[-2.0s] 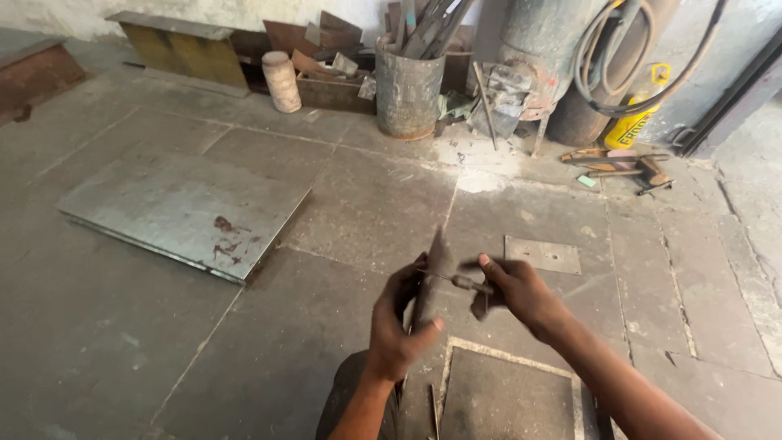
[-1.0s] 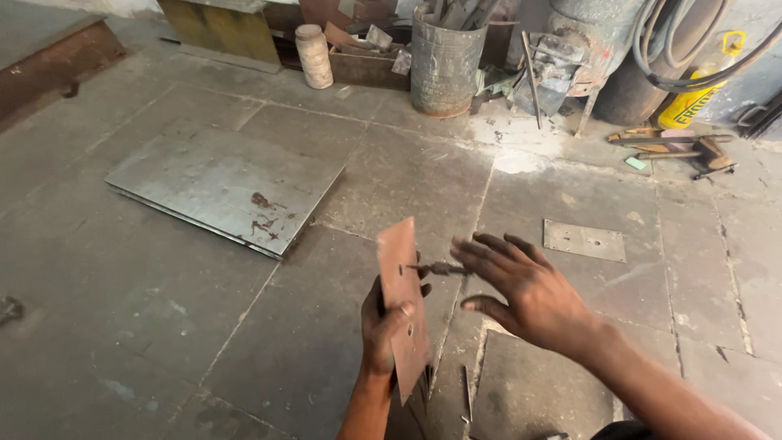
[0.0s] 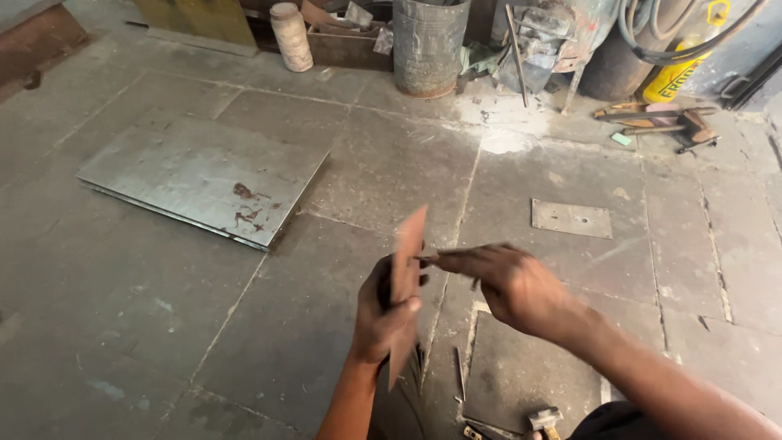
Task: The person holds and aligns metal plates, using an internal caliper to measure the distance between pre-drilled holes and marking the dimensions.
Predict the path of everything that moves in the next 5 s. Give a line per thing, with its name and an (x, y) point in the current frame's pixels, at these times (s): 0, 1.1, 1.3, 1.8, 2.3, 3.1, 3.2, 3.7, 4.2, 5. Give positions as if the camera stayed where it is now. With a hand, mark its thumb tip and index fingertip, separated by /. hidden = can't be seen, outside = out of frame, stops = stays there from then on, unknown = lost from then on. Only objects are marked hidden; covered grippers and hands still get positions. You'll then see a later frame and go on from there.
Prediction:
rusty brown metal plate with holes: (406, 291) (467, 285) (466, 280) (475, 290) (489, 293) (501, 300) (502, 299) (507, 303) (495, 298) (488, 298)
T-handle tap wrench: (437, 259) (490, 289) (498, 294) hidden hidden hidden hidden hidden hidden (519, 323)
left hand: (415, 305)/(413, 249) (470, 322)/(458, 247) (480, 314)/(457, 250) (484, 323)/(467, 258) (496, 336)/(474, 258) (505, 349)/(491, 267) (505, 351)/(495, 266) (510, 359)/(503, 268) (501, 349)/(490, 267) (494, 345)/(485, 268)
right hand: (476, 282)/(438, 258) (489, 297)/(484, 287) (479, 293)/(487, 279) (495, 303)/(511, 285) (496, 308)/(487, 290) (523, 310)/(523, 277) (531, 309)/(531, 271) (532, 315)/(532, 286) (532, 315)/(521, 294) (513, 322)/(515, 319)

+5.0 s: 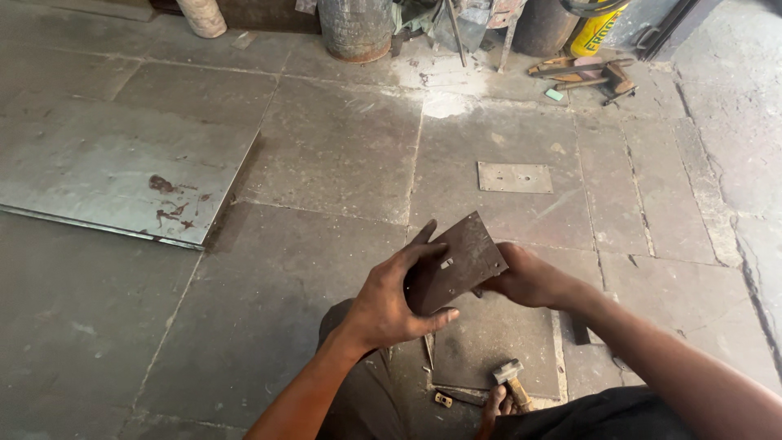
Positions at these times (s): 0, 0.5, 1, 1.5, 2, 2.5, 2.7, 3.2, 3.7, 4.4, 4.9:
rusty brown metal plate with holes: (445, 271) (444, 269) (395, 249) (424, 280) (430, 270) (413, 290) (418, 281) (426, 266) (424, 262) (419, 267) (409, 272)
T-handle tap wrench: (477, 288) (479, 291) (470, 280) (456, 249) (428, 265) (428, 252) (438, 255) (437, 236) (460, 242) (463, 266) (442, 268)
left hand: (455, 318)/(439, 241) (457, 312)/(438, 241) (410, 263)/(392, 230) (419, 258)/(414, 255) (427, 272)/(420, 252) (420, 254)/(411, 241) (423, 256)/(416, 237) (422, 235)/(414, 220) (413, 220)/(430, 200) (425, 234)/(422, 201) (401, 231)/(402, 205)
right hand: (470, 289)/(472, 285) (459, 288)/(453, 268) (463, 281)/(475, 273) (449, 257)/(446, 245) (457, 282)/(446, 261) (455, 256)/(445, 233) (448, 263)/(439, 256) (461, 250)/(459, 241) (458, 214)/(438, 233) (476, 247)/(460, 254) (471, 261)/(470, 232)

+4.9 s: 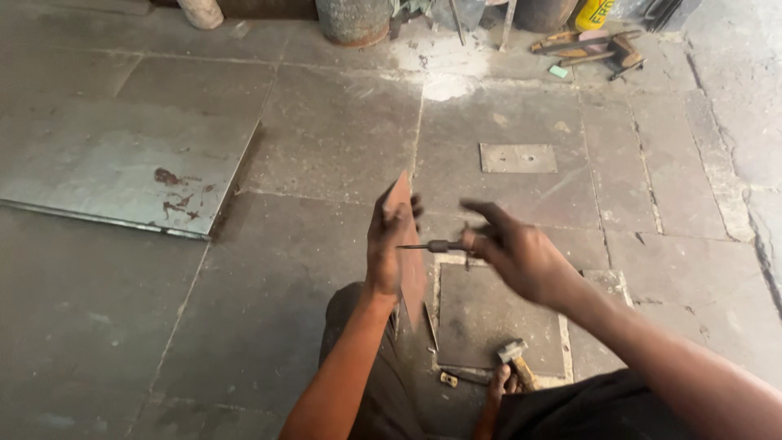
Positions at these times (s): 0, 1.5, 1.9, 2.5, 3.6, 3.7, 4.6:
rusty brown metal plate with holes: (408, 251) (434, 303) (448, 287) (441, 304) (447, 295) (449, 295) (453, 309)
T-handle tap wrench: (441, 246) (469, 288) (472, 313) (471, 282) (474, 313) (475, 316) (480, 306)
left hand: (398, 210)/(400, 185) (458, 263)/(453, 273) (472, 266)/(459, 262) (461, 261)/(454, 264) (471, 274)/(459, 272) (474, 278)/(460, 273) (470, 276)/(462, 280)
right hand: (469, 237)/(468, 209) (475, 311)/(484, 285) (494, 305)/(484, 326) (488, 306)/(504, 284) (493, 296)/(479, 324) (489, 296)/(477, 328) (495, 293)/(486, 326)

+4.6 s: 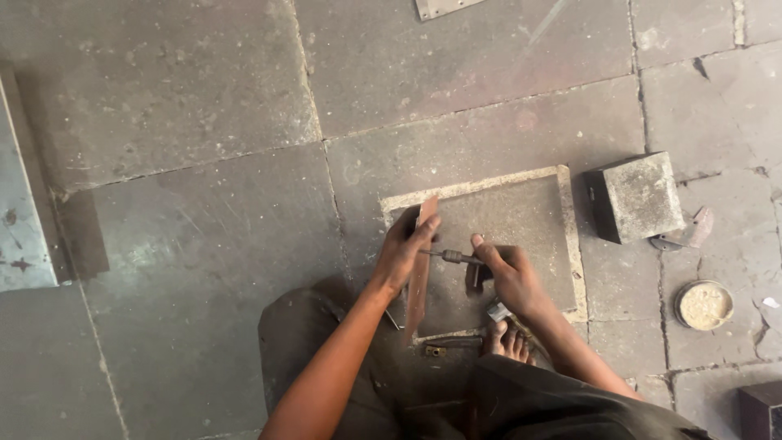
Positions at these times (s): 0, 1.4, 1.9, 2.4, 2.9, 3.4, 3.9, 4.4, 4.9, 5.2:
rusty brown metal plate with holes: (420, 266) (406, 261) (414, 264) (416, 263) (421, 269) (421, 270) (420, 262) (417, 265) (419, 262) (443, 258)
T-handle tap wrench: (455, 257) (439, 243) (446, 247) (452, 253) (458, 257) (457, 258) (457, 252) (454, 258) (457, 259) (484, 250)
left hand: (432, 224)/(427, 207) (421, 209)/(419, 203) (429, 213)/(424, 204) (434, 218)/(433, 217) (444, 223)/(437, 216) (444, 223)/(440, 221) (438, 225)/(427, 207) (440, 227)/(426, 210) (445, 231)/(432, 209) (472, 266)/(449, 204)
right hand: (473, 237)/(467, 278) (466, 274)/(482, 235) (463, 279)/(474, 248) (474, 250)/(479, 266) (480, 235)/(472, 268) (478, 237)/(470, 265) (481, 231)/(474, 260) (475, 240)/(471, 278) (482, 244)/(474, 278) (514, 242)/(492, 263)

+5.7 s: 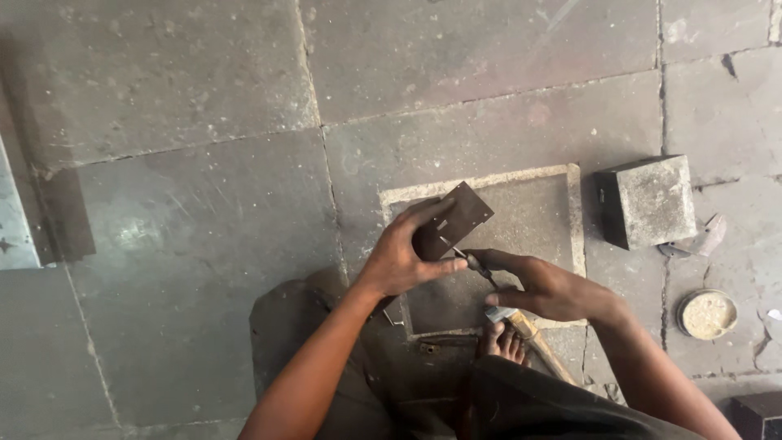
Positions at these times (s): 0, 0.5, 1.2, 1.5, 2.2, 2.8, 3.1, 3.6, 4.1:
rusty brown metal plate with holes: (442, 232) (446, 235) (449, 235) (459, 242) (453, 239) (454, 240) (458, 241) stops
T-handle tap wrench: (475, 264) (473, 264) (477, 263) (474, 274) (477, 269) (481, 271) stops
left hand: (466, 274)/(451, 200) (464, 288)/(449, 199) (465, 295)/(452, 202) (468, 308)/(465, 210) (468, 303)/(461, 207) (468, 301)/(459, 206) (471, 303)/(462, 208) (468, 306)/(463, 210) (471, 309)/(467, 212)
right hand: (489, 301)/(470, 254) (469, 276)/(483, 247) (471, 276)/(483, 234) (470, 278)/(485, 254) (474, 277)/(473, 260) (468, 289)/(487, 245) (472, 281)/(493, 258) (471, 277)/(474, 263) (472, 279)/(488, 252)

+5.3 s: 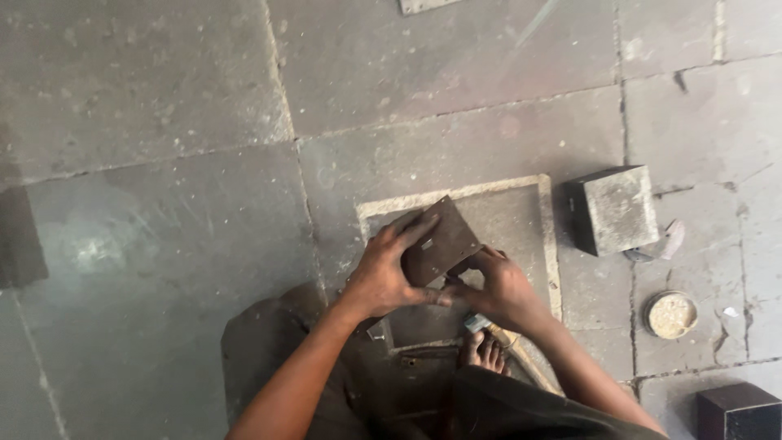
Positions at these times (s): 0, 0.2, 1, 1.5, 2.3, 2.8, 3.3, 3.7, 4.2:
rusty brown metal plate with holes: (430, 251) (427, 248) (427, 246) (385, 266) (411, 283) (415, 289) (426, 350) (431, 356) (418, 295)
T-handle tap wrench: (453, 280) (445, 277) (455, 275) (524, 238) (558, 229) (445, 271) (446, 372) (458, 377) (435, 281)
left hand: (446, 309)/(432, 216) (444, 308)/(430, 214) (444, 304)/(426, 215) (399, 246)/(343, 213) (403, 243)/(388, 232) (410, 258)/(396, 241) (419, 312)/(412, 289) (430, 312)/(424, 296) (429, 284)/(414, 270)
right hand: (450, 294)/(456, 259) (448, 287)/(444, 268) (448, 283)/(460, 254) (512, 235)/(512, 221) (552, 230)/(546, 218) (452, 290)/(445, 250) (462, 400)/(442, 372) (478, 412)/(452, 370) (454, 307)/(444, 282)

